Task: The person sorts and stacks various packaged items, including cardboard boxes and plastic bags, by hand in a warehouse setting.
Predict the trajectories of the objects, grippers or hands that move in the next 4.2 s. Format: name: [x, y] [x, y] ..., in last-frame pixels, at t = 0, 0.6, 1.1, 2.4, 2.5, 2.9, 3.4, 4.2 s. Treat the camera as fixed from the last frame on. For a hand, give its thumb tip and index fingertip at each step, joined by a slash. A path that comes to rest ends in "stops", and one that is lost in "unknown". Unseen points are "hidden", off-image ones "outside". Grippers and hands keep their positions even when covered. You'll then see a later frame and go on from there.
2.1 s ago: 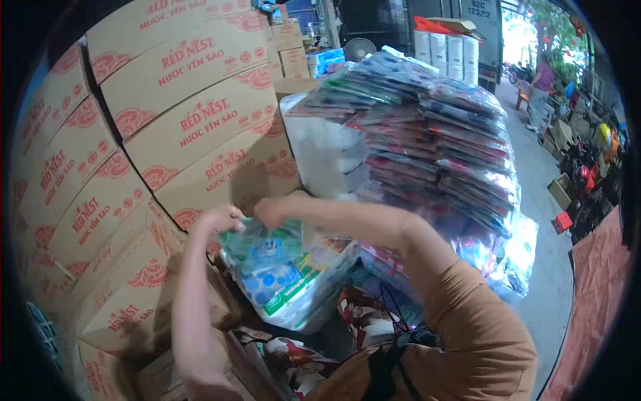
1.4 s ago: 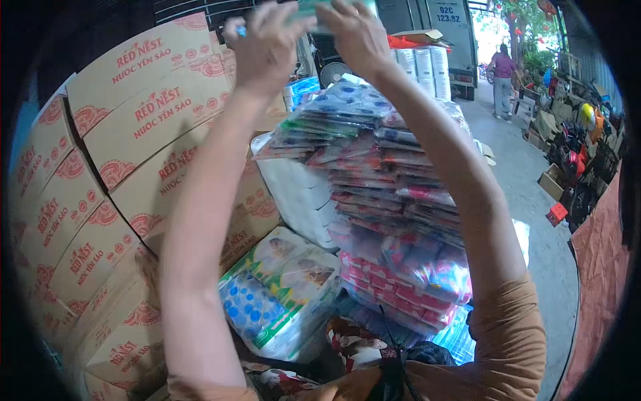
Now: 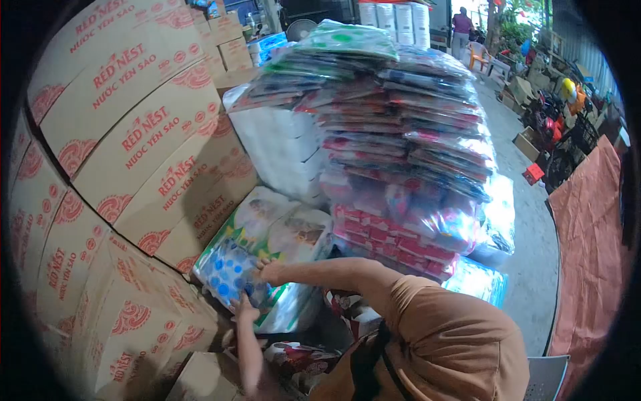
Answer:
blue polka-dot flat plastic packet: [230, 275] [249, 273] [210, 237] [338, 37] [333, 41] stops
left hand: [260, 309]/[240, 288] [271, 307]/[268, 304] [202, 260]/[200, 254] [297, 115]/[288, 76] [286, 138]/[275, 102] [266, 290]/[243, 261] [270, 318]/[243, 296] [238, 392]/[222, 392]
right hand: [272, 284]/[255, 273] [280, 299]/[264, 292] [224, 227]/[220, 225] [331, 45]/[335, 20] [324, 58]/[325, 34] [306, 240]/[295, 228] [302, 274]/[287, 262] [288, 303]/[271, 292]

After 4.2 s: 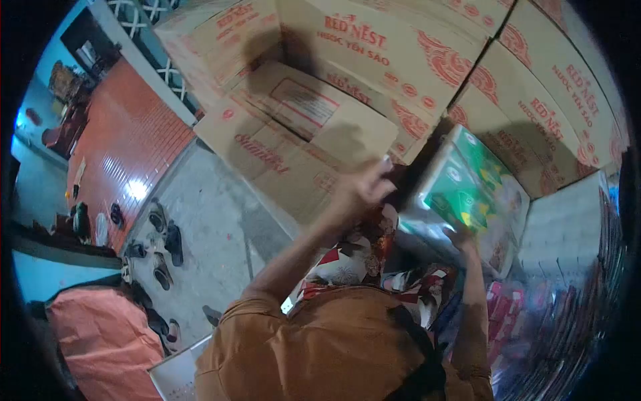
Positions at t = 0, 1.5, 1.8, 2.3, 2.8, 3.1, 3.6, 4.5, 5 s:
brown Sanest cardboard box: [292, 142] [288, 157] [293, 172] [388, 135] [592, 237] [570, 245] [517, 219] [518, 231] [504, 209]
left hand: [385, 188]/[383, 168] [238, 189]/[243, 183] [222, 207]/[233, 206] [226, 186]/[243, 162] [481, 149]/[488, 138] [502, 191]/[500, 177] [454, 242]/[440, 223] [420, 357]/[416, 360] [448, 288]/[456, 283]
right hand: [444, 235]/[453, 217] [375, 171]/[383, 161] [369, 194]/[380, 185] [490, 221]/[501, 212] [558, 313]/[563, 311] [556, 312]/[562, 310] [518, 274]/[533, 274] [485, 324]/[484, 317] [493, 273]/[494, 270]

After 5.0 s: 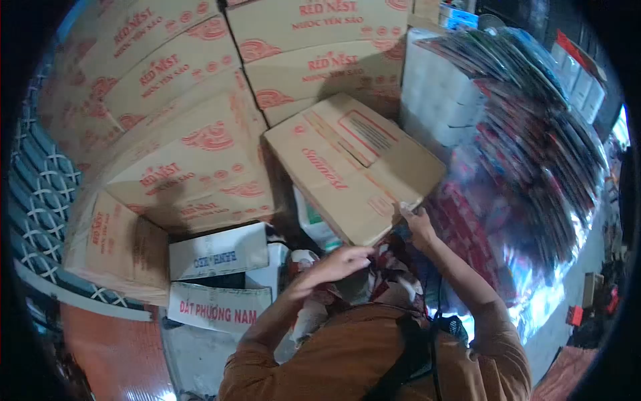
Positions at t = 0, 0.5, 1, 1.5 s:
left hand: [368, 264]/[374, 252] [290, 159]/[281, 144] [272, 134]/[270, 129] [268, 148]/[271, 154]

